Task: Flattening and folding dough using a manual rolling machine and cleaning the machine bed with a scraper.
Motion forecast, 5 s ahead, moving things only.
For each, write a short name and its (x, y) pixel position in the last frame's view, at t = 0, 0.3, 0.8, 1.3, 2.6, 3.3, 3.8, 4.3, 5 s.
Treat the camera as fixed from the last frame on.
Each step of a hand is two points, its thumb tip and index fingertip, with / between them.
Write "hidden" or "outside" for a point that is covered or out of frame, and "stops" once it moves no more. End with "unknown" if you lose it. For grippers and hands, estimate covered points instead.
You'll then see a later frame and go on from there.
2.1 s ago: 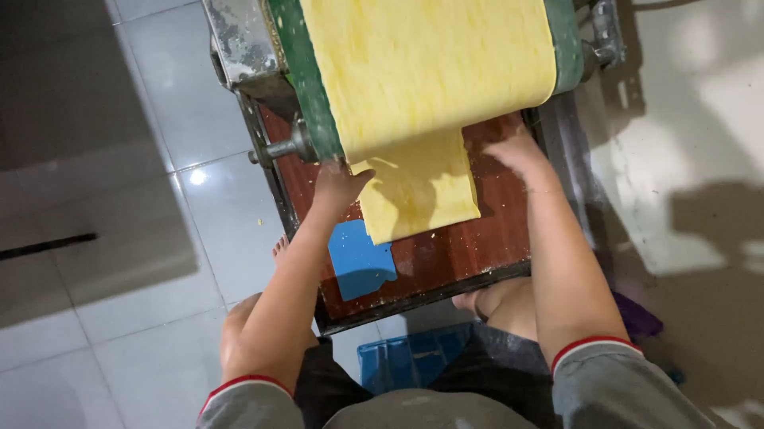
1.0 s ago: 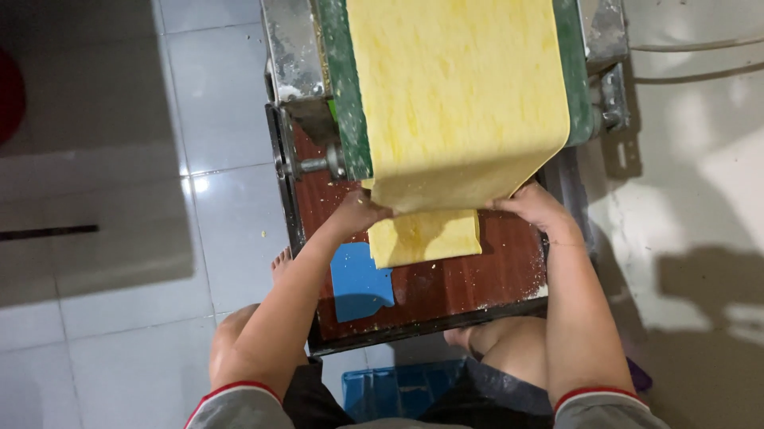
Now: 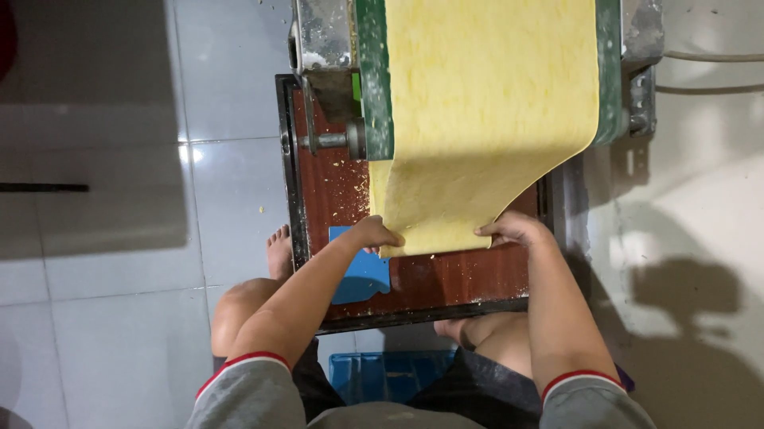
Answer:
long yellow dough sheet: (477, 125) (474, 127) (471, 125) (475, 129) (467, 136) (464, 137) (469, 136) stops
left hand: (402, 245)/(381, 229) (394, 250)/(377, 252) (395, 192)/(361, 168) (427, 188)/(403, 159) (402, 232)/(393, 216) (386, 240)/(375, 246) (406, 181)/(384, 159) (424, 187)/(396, 174) (407, 200)/(394, 184)
right hand: (476, 234)/(479, 223) (471, 237)/(481, 235) (490, 186)/(516, 166) (516, 177)/(524, 166) (478, 216)/(487, 217) (468, 227)/(482, 229) (507, 186)/(531, 151) (504, 180)/(520, 185) (503, 196)/(508, 194)

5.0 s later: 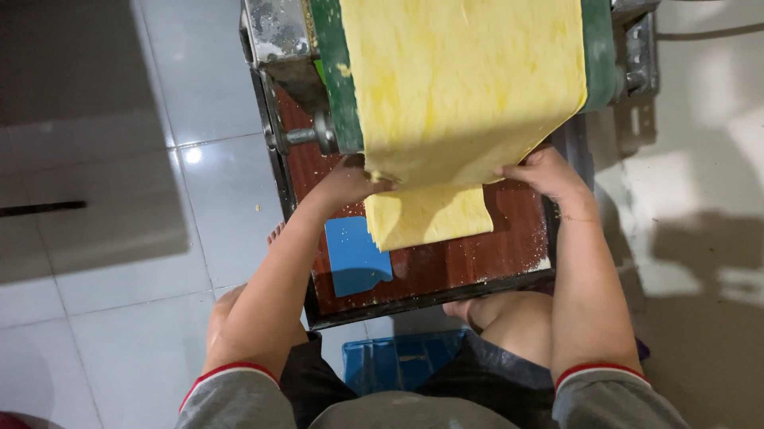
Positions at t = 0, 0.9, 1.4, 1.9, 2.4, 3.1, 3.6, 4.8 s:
left hand: (392, 186)/(379, 170) (390, 235)/(372, 224) (389, 229)/(356, 217) (400, 170)/(375, 148) (418, 191)/(389, 173) (396, 203)/(384, 186) (396, 231)/(378, 221) (419, 163)/(393, 139)
right hand: (493, 172)/(499, 169) (471, 216)/(484, 212) (467, 214)/(485, 215) (497, 162)/(517, 127) (493, 160)/(504, 157) (477, 194)/(490, 191) (470, 220)/(490, 205) (507, 143)/(523, 118)

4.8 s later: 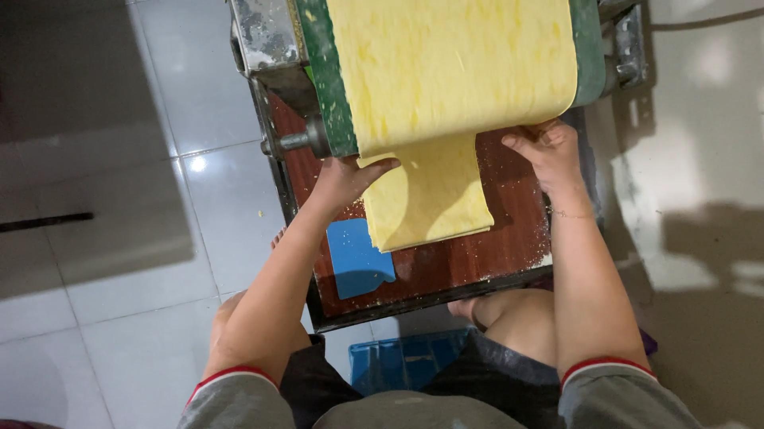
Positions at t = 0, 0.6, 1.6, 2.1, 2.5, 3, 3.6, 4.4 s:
left hand: (410, 163)/(384, 140) (408, 168)/(387, 158) (396, 230)/(385, 218) (397, 236)/(375, 248) (383, 199)/(344, 180) (396, 173)/(382, 139) (403, 188)/(387, 174) (398, 227)/(386, 215)
right hand: (498, 140)/(514, 114) (486, 155)/(497, 153) (476, 211)/(489, 203) (469, 217)/(487, 214) (480, 184)/(506, 183) (501, 149)/(509, 136) (495, 169)/(497, 159) (482, 211)/(491, 206)

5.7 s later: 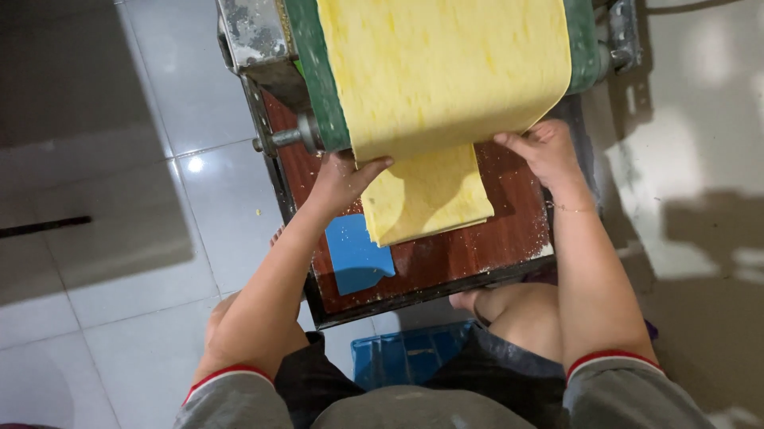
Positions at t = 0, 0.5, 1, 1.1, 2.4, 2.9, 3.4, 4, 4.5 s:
left hand: (393, 167)/(382, 147) (396, 169)/(371, 191) (395, 206)/(381, 194) (398, 209)/(384, 197) (385, 172)/(360, 154) (393, 171)/(364, 175) (409, 171)/(370, 197) (401, 209)/(388, 199) (396, 231)/(372, 229)
right hand: (490, 136)/(498, 125) (489, 160)/(492, 151) (493, 194)/(508, 196) (491, 196)/(503, 196) (488, 143)/(503, 114) (497, 143)/(503, 126) (491, 159)/(493, 145) (480, 195)/(489, 191) (473, 212)/(489, 210)

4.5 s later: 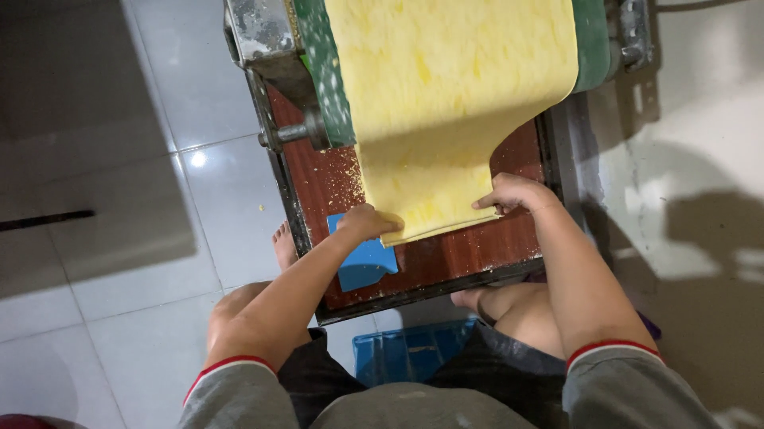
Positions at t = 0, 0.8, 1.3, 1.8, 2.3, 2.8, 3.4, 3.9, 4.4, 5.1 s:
long yellow dough sheet: (442, 113) (445, 111) (446, 112) (447, 112) (444, 113) (444, 112) (448, 115) (437, 177) (431, 182) (434, 196)
left hand: (398, 227)/(375, 226) (397, 163)/(356, 111) (392, 181)/(359, 195) (394, 183)/(368, 193) (398, 223)/(378, 210) (398, 230)/(381, 235) (407, 148)/(373, 124) (412, 193)/(399, 190) (397, 212)/(365, 210) (390, 184)/(372, 190)
right hand: (476, 209)/(493, 207) (497, 133)/(515, 97) (488, 170)/(491, 147) (490, 170)/(489, 149) (479, 203)/(504, 193) (478, 211)/(498, 201) (528, 132)/(549, 109) (487, 158)/(500, 146) (469, 180)/(486, 172) (452, 181)/(472, 162)

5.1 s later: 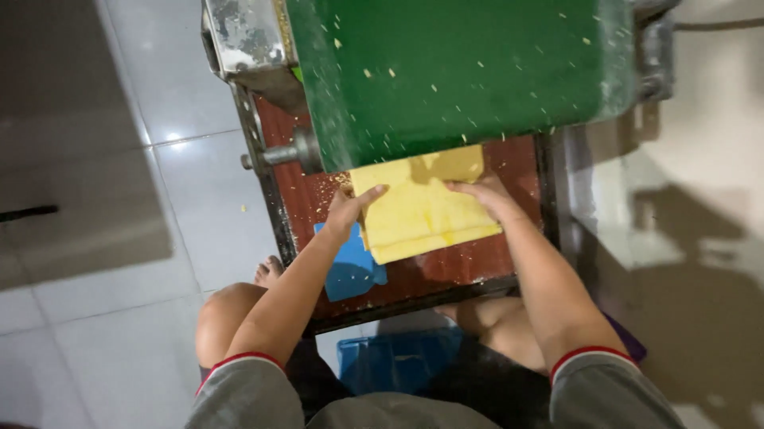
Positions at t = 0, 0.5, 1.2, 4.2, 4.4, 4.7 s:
long yellow dough sheet: (426, 204) (440, 222) (444, 248) hidden hidden hidden
left hand: (381, 191)/(361, 195) (401, 198)/(388, 198) (390, 164)/(378, 166) unknown
right hand: (445, 189)/(467, 169) (450, 180)/(461, 171) (454, 153)/(461, 154) unknown

